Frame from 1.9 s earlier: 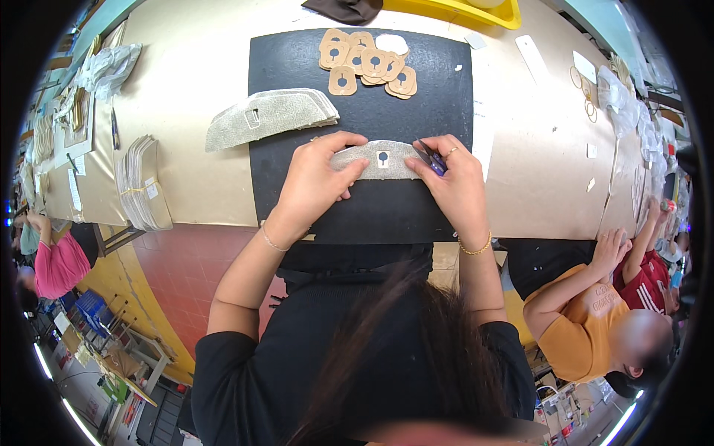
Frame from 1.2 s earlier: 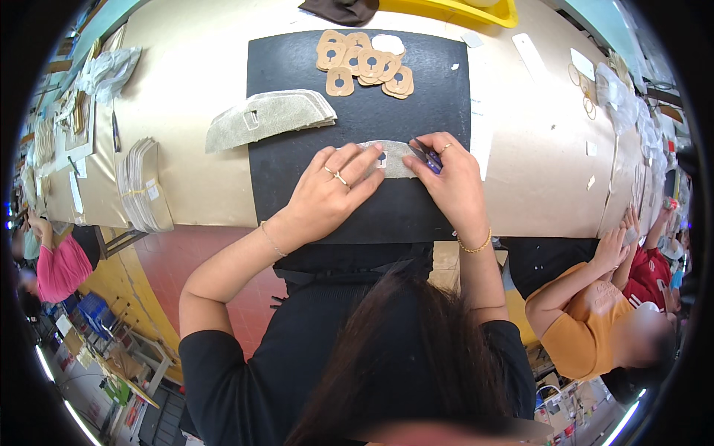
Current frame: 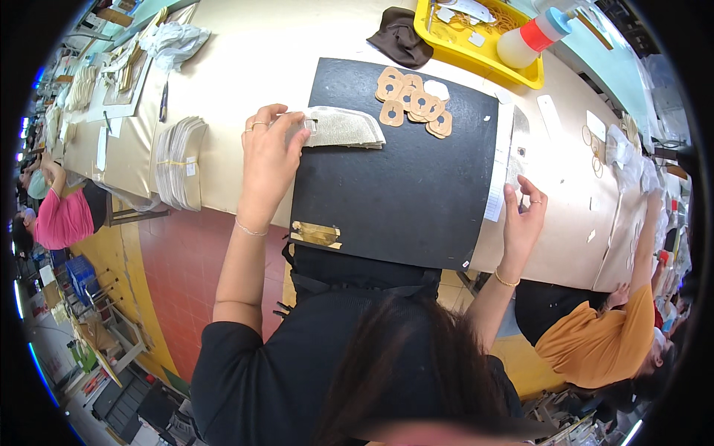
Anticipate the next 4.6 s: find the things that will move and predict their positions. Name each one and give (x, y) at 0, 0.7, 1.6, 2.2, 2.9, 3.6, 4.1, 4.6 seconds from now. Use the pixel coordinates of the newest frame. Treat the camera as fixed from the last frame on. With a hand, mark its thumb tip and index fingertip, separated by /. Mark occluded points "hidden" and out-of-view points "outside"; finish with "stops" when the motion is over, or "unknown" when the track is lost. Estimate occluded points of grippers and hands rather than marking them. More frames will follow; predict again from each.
silver leather piece with cutout: (317, 125) (374, 147) (399, 177) (405, 189) (408, 205) (413, 215) (413, 241) (411, 253)
purple thread snips: hidden (471, 172) (441, 182) (444, 203) (447, 214) (445, 221) (450, 227) (441, 228)
left hand: (302, 134)/(296, 115) (338, 137)/(341, 125) (388, 185)/(401, 169) (386, 202)/(405, 191) (389, 218)/(407, 209) (390, 227)/(408, 217) (399, 235)/(418, 240) (402, 242)/(422, 241)
right hand: (506, 183)/(521, 176) (446, 168)/(444, 141) (430, 197)/(442, 163) (430, 212)/(435, 179) (433, 226)/(435, 193) (434, 234)/(435, 203) (444, 242)/(448, 207) (436, 250)/(437, 210)

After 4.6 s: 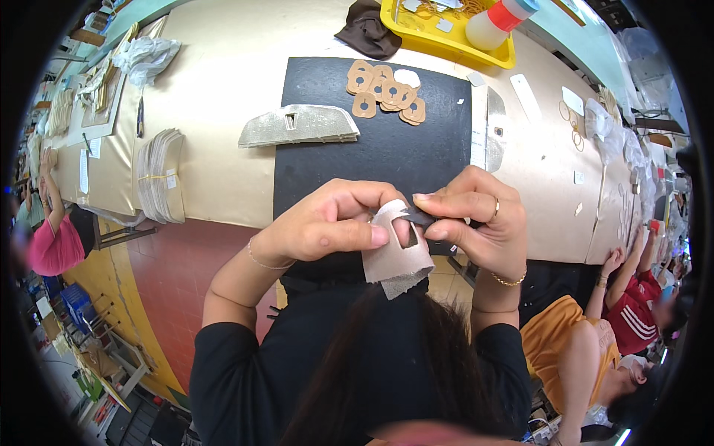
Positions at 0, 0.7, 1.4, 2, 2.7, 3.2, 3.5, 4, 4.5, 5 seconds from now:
silver leather piece with cutout: (396, 245) (388, 255) (382, 261) (375, 260) (400, 204) (400, 204) (400, 204) (407, 169) stops
purple thread snips: (424, 217) (429, 220) (428, 227) (426, 221) (429, 198) (425, 194) (424, 193) (442, 180) (439, 172) (438, 173)
left hand: (385, 235)/(406, 232) (378, 224)/(411, 228) (389, 233)/(404, 249) (394, 234)/(398, 249) (395, 196)/(401, 189) (397, 197)/(405, 190) (396, 197)/(403, 191) (391, 193)/(403, 172) (385, 195)/(393, 181) (381, 192)/(391, 179)
right hand: (421, 240)/(418, 200) (426, 237)/(429, 205) (429, 246)/(428, 213) (435, 236)/(431, 203) (426, 226)/(434, 184) (426, 215)/(431, 179) (431, 208)/(435, 178) (421, 197)/(444, 160) (428, 191)/(444, 163) (431, 191)/(444, 161)

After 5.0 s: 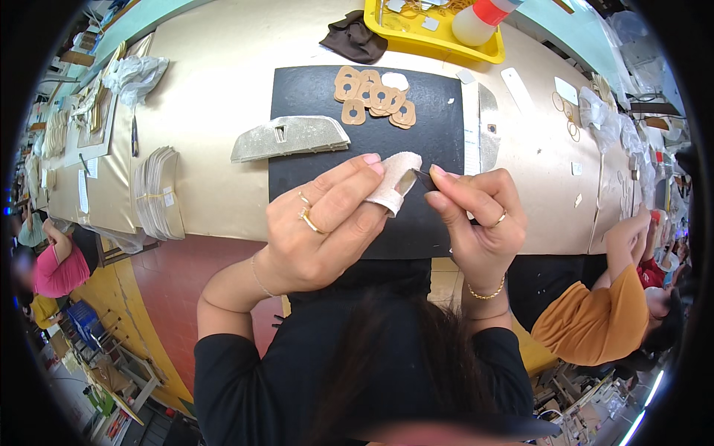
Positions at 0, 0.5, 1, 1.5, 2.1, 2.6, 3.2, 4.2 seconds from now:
silver leather piece with cutout: (395, 182) (388, 188) (379, 203) (388, 217) (356, 212) (376, 244) (381, 174) (380, 173)
purple thread snips: (428, 180) (445, 163) (493, 144) hidden hidden hidden hidden hidden
tan keyhole patch: hidden hidden hidden hidden (385, 115) (379, 171) stops
left hand: (372, 202)/(380, 189) (386, 216)/(370, 194) (374, 232)/(359, 226) (372, 237)/(388, 203) (351, 220)/(358, 187) (370, 251)/(386, 233) (365, 177)/(360, 162) (364, 176)/(358, 162)
right hand: (422, 198)/(433, 168) (446, 181)/(452, 154) (470, 125)/(483, 99) (412, 107)/(419, 77) (389, 115)/(391, 107) (387, 169)/(393, 155) (398, 173)/(406, 154) (398, 173)/(407, 157)

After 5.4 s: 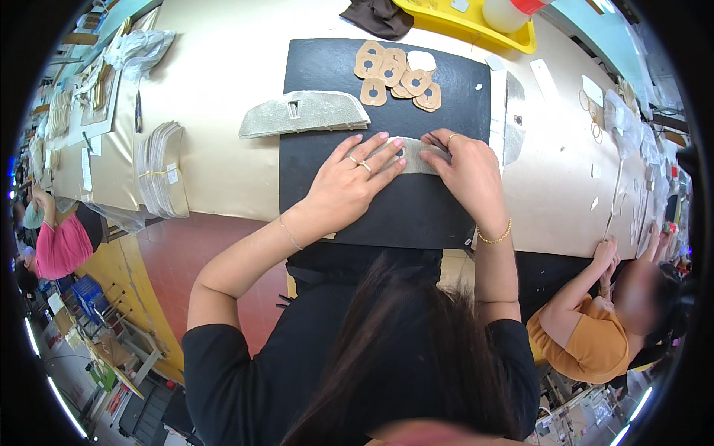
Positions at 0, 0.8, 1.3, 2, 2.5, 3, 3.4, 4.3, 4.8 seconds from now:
silver leather piece with cutout: (408, 156) (514, 116) (522, 118) stops
silver leather piece with cutout: (301, 111) (306, 107) (418, 129) (396, 180) (386, 173) (389, 172) (391, 172) (406, 193) (402, 208)
purple thread snips: hidden (536, 163) (531, 159) (455, 178) (438, 184) (441, 179) (440, 178) (448, 195) (452, 210)
left hand: (369, 179)/(399, 166) (279, 118)/(267, 108) (349, 154)/(359, 140) (364, 194)/(372, 180) (378, 182)/(387, 159) (382, 182)/(390, 159) (386, 182)/(393, 159) (382, 211)/(405, 199) (378, 217)/(405, 214)
right hand: (427, 154)/(431, 139) (513, 146)/(527, 138) (481, 141)/(494, 98) (438, 196)/(448, 154) (417, 207)/(434, 166) (424, 197)/(437, 165) (421, 196)/(437, 164) (445, 215)/(444, 181) (442, 231)/(441, 196)

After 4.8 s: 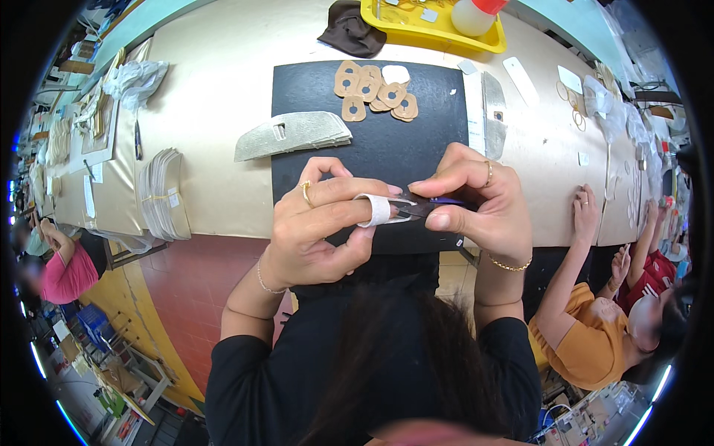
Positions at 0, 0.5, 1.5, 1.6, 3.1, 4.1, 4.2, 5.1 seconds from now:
silver leather piece with cutout: (383, 211) (383, 219) (373, 201) (372, 204) (378, 239) (387, 237) (389, 215) (382, 192)
purple thread snips: (427, 206) (426, 211) (374, 105) (371, 105) (395, 148) (449, 169) (449, 183) (439, 188)
tan keyhole patch: (354, 108) (354, 108) (353, 115) (352, 114) (387, 164) (387, 173) stops
left hand: (361, 222)/(385, 215) (360, 229)/(385, 224) (363, 229)/(361, 228) (359, 229)/(358, 220) (361, 254)/(380, 222) (371, 246)/(390, 219) (374, 223)/(386, 200) (370, 193)/(369, 172)
right hand: (420, 226)/(417, 195) (417, 230)/(414, 198) (362, 123)/(365, 91) (361, 123)/(365, 92) (387, 156)/(389, 137) (417, 174)/(430, 173) (425, 189)/(433, 184) (414, 194)/(419, 189)

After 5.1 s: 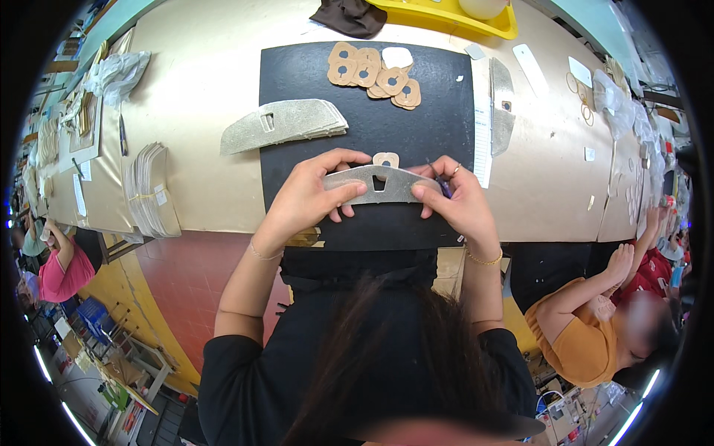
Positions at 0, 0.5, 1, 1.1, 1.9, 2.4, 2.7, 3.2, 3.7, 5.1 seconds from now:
silver leather piece with cutout: (380, 184) (387, 169) (388, 168) (388, 169) (387, 168) (396, 167) (393, 170) (508, 109) (501, 107) (501, 107)
silver leather piece with cutout: (279, 122) (279, 122) (279, 122) (279, 122) (279, 122) (279, 122) (279, 122) (279, 122) (281, 118) (349, 154)
purple thread snips: (441, 181) (443, 167) (442, 166) (442, 166) (436, 166) (437, 165) (441, 164) (530, 156) (499, 151) (400, 190)
left hand: (367, 186)/(366, 163) (371, 173)/(368, 154) (370, 173)/(369, 154) (370, 173)/(369, 154) (364, 175)/(364, 155) (367, 195)/(387, 174) (362, 195)/(386, 174) (279, 144)/(268, 127) (276, 139)/(271, 130) (323, 158)/(331, 142)
right hand: (414, 187)/(420, 181) (420, 171)/(424, 155) (419, 170)/(423, 156) unknown

